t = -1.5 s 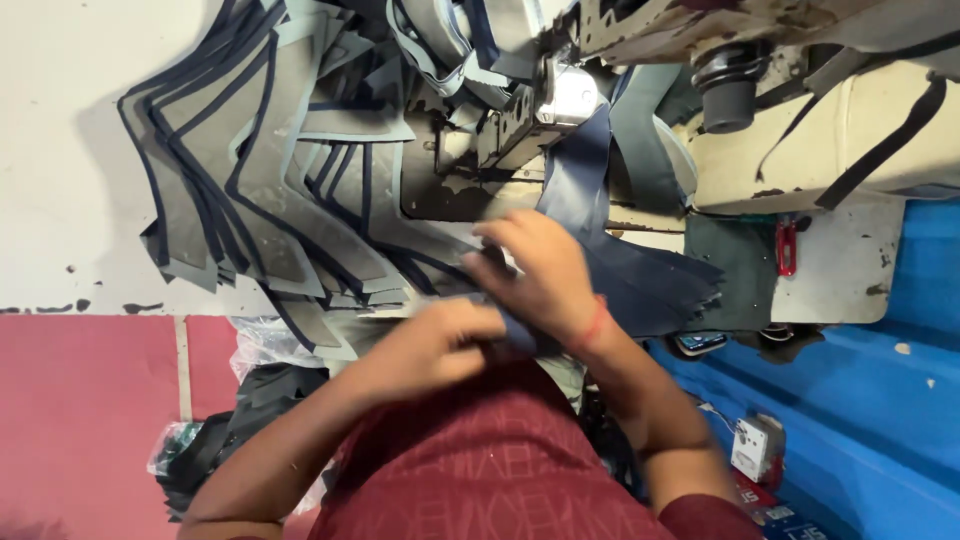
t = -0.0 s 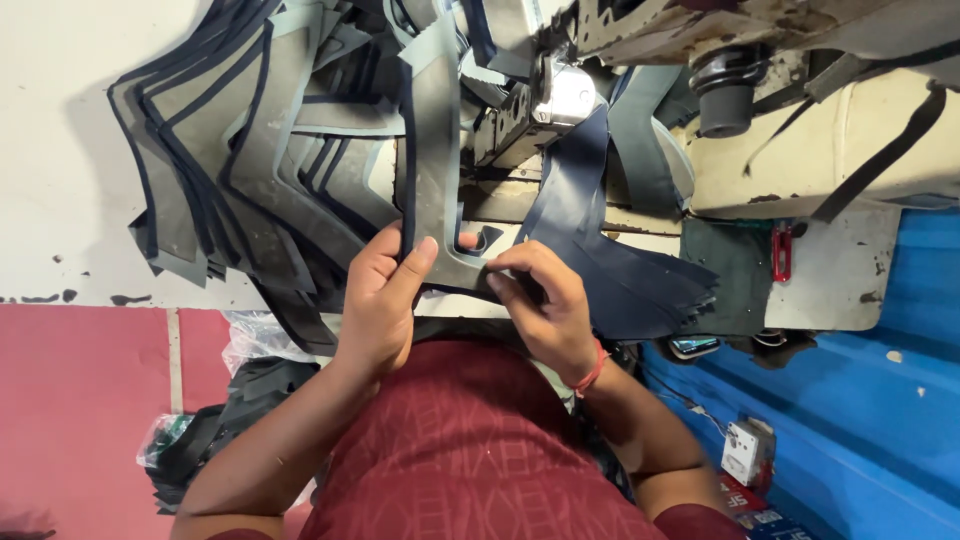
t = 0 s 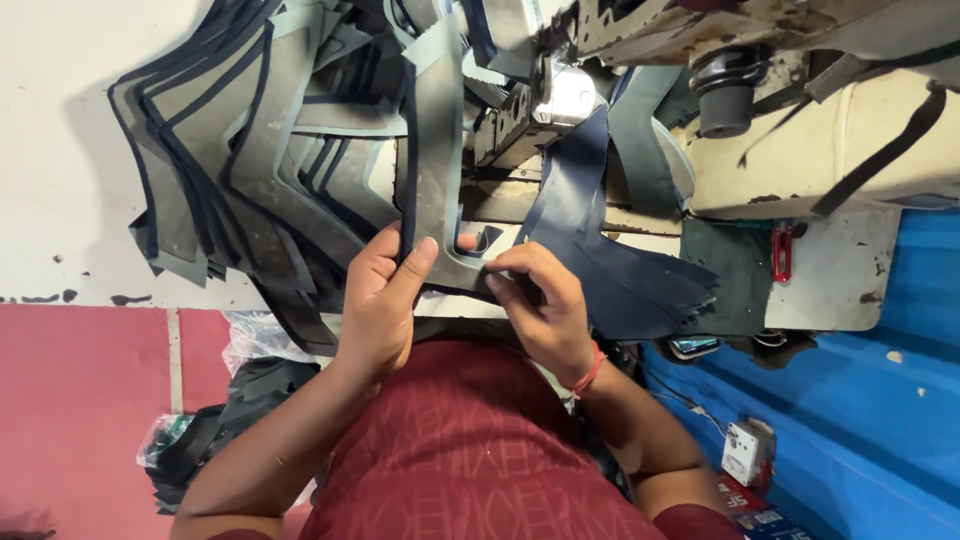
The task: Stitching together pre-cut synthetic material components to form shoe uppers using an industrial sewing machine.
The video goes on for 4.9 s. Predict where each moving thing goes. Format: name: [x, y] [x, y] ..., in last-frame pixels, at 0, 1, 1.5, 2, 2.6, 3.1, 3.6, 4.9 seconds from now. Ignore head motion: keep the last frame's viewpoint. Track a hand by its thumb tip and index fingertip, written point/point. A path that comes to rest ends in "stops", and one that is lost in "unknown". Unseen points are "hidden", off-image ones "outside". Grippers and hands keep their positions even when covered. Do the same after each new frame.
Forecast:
grey L-shaped panel with navy trim: [435, 225] [512, 291] [504, 273] [504, 237] [534, 160] [543, 89] [531, 82] [524, 1]
navy synthetic lining piece: [480, 240] [470, 327] [455, 301] [458, 274] [490, 140] [501, 55] [494, 82] hidden
navy synthetic lining piece: hidden hidden hidden hidden hidden hidden [650, 257] [599, 219]
left hand: [431, 245]/[449, 233] [533, 173]/[524, 121] [523, 142]/[510, 90] [501, 187]/[509, 176] [510, 188]/[521, 169] [509, 98]/[496, 93] [486, 139]/[479, 137] [492, 243]/[494, 223]
right hand: [491, 282]/[493, 266] [516, 345]/[512, 353] [513, 328]/[506, 339] [522, 293]/[516, 310] [579, 206]/[573, 227] [577, 126]/[578, 148] [543, 137]/[535, 136] [535, 267]/[541, 252]

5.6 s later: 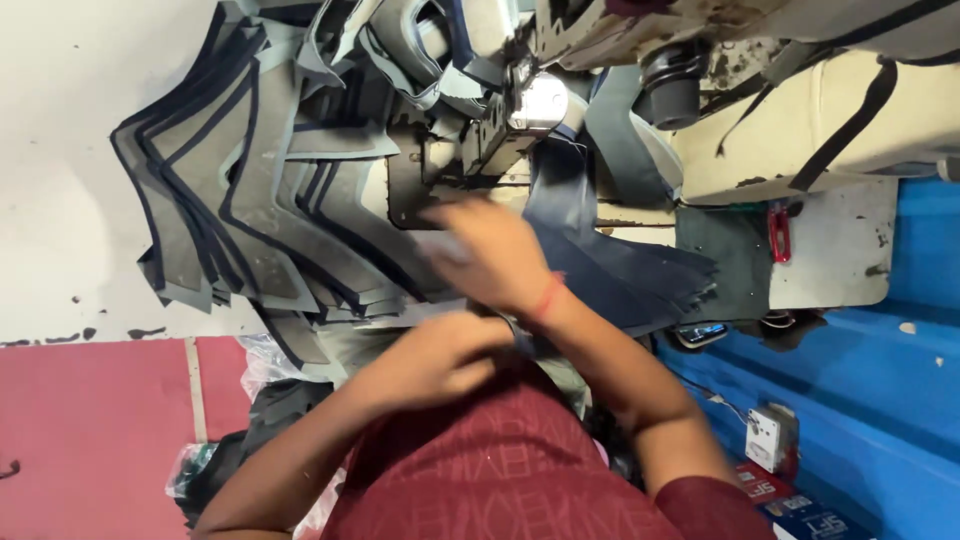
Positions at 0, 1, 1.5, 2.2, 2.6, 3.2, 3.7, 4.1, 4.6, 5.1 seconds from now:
grey L-shaped panel with navy trim: [252, 202] [332, 209] [413, 215] [429, 274] [477, 276] [475, 248] [501, 179] [496, 124] [499, 126] [491, 103]
navy synthetic lining piece: [513, 337] [445, 183] [466, 236] [452, 260] [455, 297] [449, 275] [475, 156] [477, 94] [485, 151] [476, 82]
left hand: [489, 365]/[506, 344] [463, 303]/[477, 299] [408, 238]/[433, 228] [408, 160]/[430, 151] [487, 161]/[476, 123] [480, 156]/[489, 143] [492, 186]/[505, 173] [485, 154]/[477, 150] [480, 57]/[482, 56] [469, 147]/[466, 155]
right hand: [438, 251]/[433, 218] [506, 249]/[488, 220] [480, 300]/[471, 265] [486, 325]/[480, 328] [511, 336]/[508, 346] [508, 310]/[504, 323] [545, 233]/[538, 243] [549, 146]/[549, 160] [516, 149]/[507, 143] [513, 141]/[506, 150]

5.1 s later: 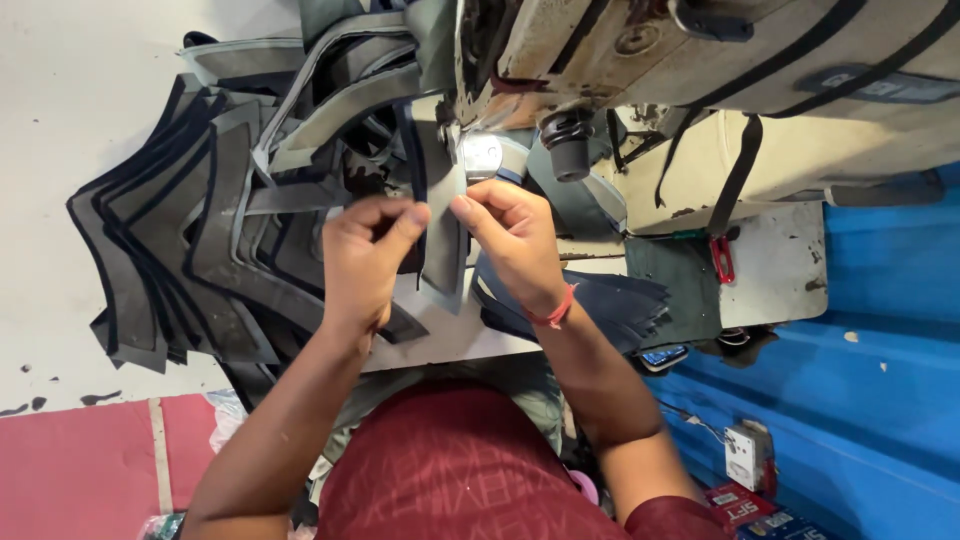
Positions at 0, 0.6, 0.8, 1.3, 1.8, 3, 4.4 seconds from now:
grey L-shaped panel with navy trim: [438, 172] [425, 108] [418, 84] [394, 50] [346, 136] stops
grey L-shaped panel with navy trim: [214, 258] [214, 258] [214, 258] [214, 258] [214, 258] [214, 258] [371, 313]
navy synthetic lining piece: [415, 165] [406, 117] [394, 92] hidden hidden hidden hidden
navy synthetic lining piece: hidden hidden hidden [531, 277] [511, 251] [508, 269] [426, 314]
left hand: [422, 213]/[422, 219] [410, 173]/[413, 174] [405, 138]/[413, 143] [377, 115]/[369, 81] [459, 296]/[462, 283] [450, 341]/[458, 329] [355, 294]/[389, 283]
right hand: [461, 204]/[457, 212] [460, 190]/[451, 205] [451, 185]/[436, 200] [401, 340]/[398, 325] [481, 288]/[489, 271] [478, 301]/[485, 291] [438, 372]/[414, 346]

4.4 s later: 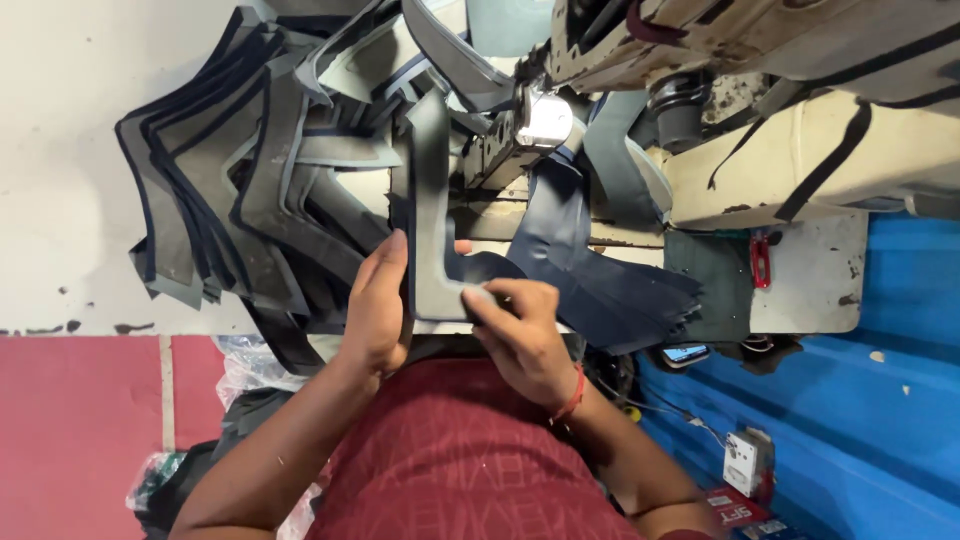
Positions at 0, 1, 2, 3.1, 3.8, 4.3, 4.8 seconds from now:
grey L-shaped panel with navy trim: [430, 255] [430, 299] [482, 279] [509, 189] [507, 117] [505, 120] [505, 63]
navy synthetic lining piece: [477, 267] [408, 305] [453, 292] [480, 171] [512, 168] [482, 125] [479, 59]
left hand: [405, 237]/[439, 231] [400, 182]/[426, 178] [492, 150]/[492, 125] [508, 207]/[521, 193] [491, 87]/[487, 80] [471, 186]/[472, 182] [475, 104]/[468, 111]
right hand: [480, 329]/[465, 297] [483, 345]/[476, 343] [506, 338]/[498, 345] [552, 246]/[543, 258] [543, 147]/[541, 161] [527, 156]/[519, 168] [528, 148]/[513, 177]

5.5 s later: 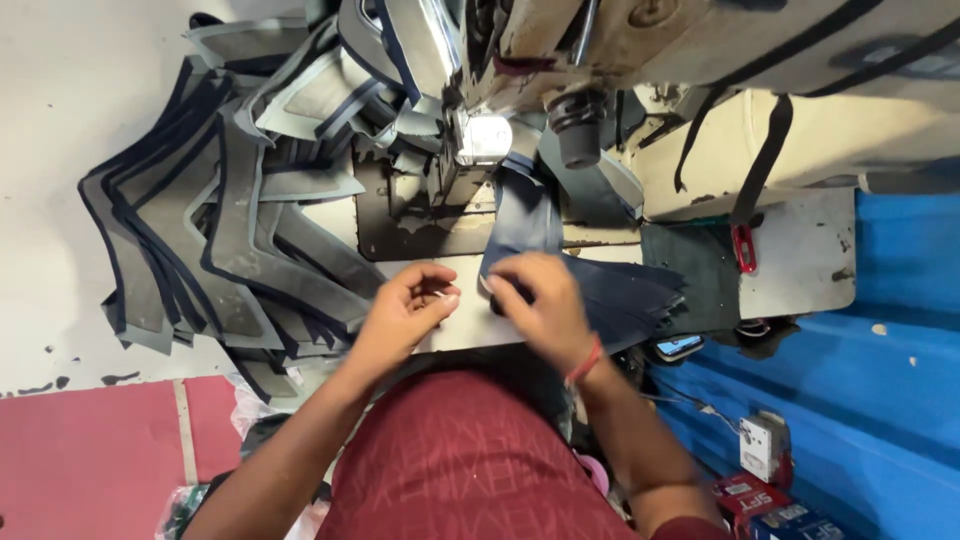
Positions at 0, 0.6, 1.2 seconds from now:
grey L-shaped panel with navy trim: [234, 252] [234, 252] [328, 271]
navy synthetic lining piece: [533, 247] [437, 293] [402, 257]
left hand: [452, 294]/[453, 274] [453, 316]/[459, 300] [452, 391]/[469, 383]
right hand: [483, 295]/[488, 280] [446, 304]/[450, 293] [459, 285]/[456, 269]

